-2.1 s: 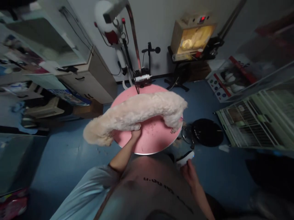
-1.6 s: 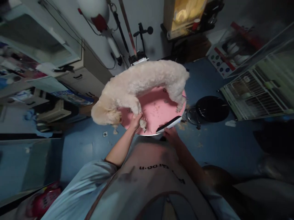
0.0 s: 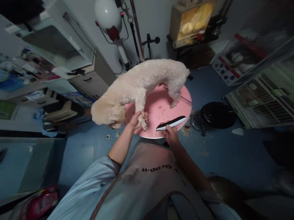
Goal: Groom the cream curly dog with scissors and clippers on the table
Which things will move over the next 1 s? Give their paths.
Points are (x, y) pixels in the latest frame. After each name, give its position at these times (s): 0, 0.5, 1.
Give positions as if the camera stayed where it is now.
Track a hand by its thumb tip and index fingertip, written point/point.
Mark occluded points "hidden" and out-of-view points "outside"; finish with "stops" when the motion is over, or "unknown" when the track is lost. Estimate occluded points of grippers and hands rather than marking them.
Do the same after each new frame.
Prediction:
white and black electric clippers: (171, 123) (154, 144) (119, 153)
right hand: (163, 125)/(163, 125) (145, 141)/(153, 139) (114, 141)/(129, 140)

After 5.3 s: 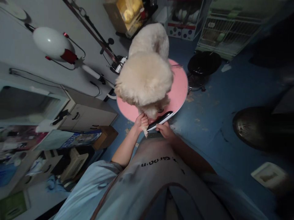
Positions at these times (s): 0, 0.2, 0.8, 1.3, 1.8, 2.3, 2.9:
white and black electric clippers: (160, 120) (160, 120) (162, 119) (179, 138) (140, 163) (133, 161) (150, 158)
cream curly dog: hidden (147, 67) (147, 68) (156, 65) (149, 68) (148, 70) (150, 69)
right hand: (157, 124)/(159, 124) (157, 124)/(158, 122) (157, 123)/(159, 124) (171, 139)/(175, 134) (137, 152)/(142, 152) (133, 150)/(135, 152) (142, 152)/(153, 150)

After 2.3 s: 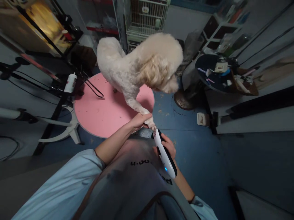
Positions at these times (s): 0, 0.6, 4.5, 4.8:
white and black electric clippers: (164, 154) (175, 136) (155, 58) (156, 64)
cream curly dog: (133, 68) (134, 67) hidden (117, 87)
right hand: (154, 148)/(160, 144) (167, 136)/(170, 132) (155, 64)/(151, 58) (154, 68)/(150, 64)

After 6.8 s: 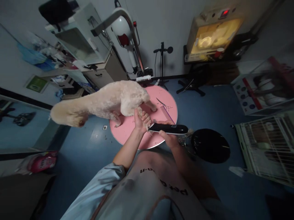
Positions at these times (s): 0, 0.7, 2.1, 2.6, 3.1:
white and black electric clippers: hidden (168, 134) hidden (144, 147) (146, 143)
cream curly dog: (107, 101) (102, 103) (95, 102) (104, 103) (105, 103)
left hand: (135, 109)/(141, 116) (134, 111)/(143, 116) (144, 121)/(144, 121) (152, 123)/(148, 125) (152, 123)/(148, 124)

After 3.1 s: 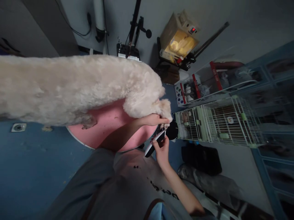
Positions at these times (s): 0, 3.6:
white and black electric clippers: (155, 144) (163, 141)
right hand: (154, 140)/(160, 135) (167, 133)/(164, 133)

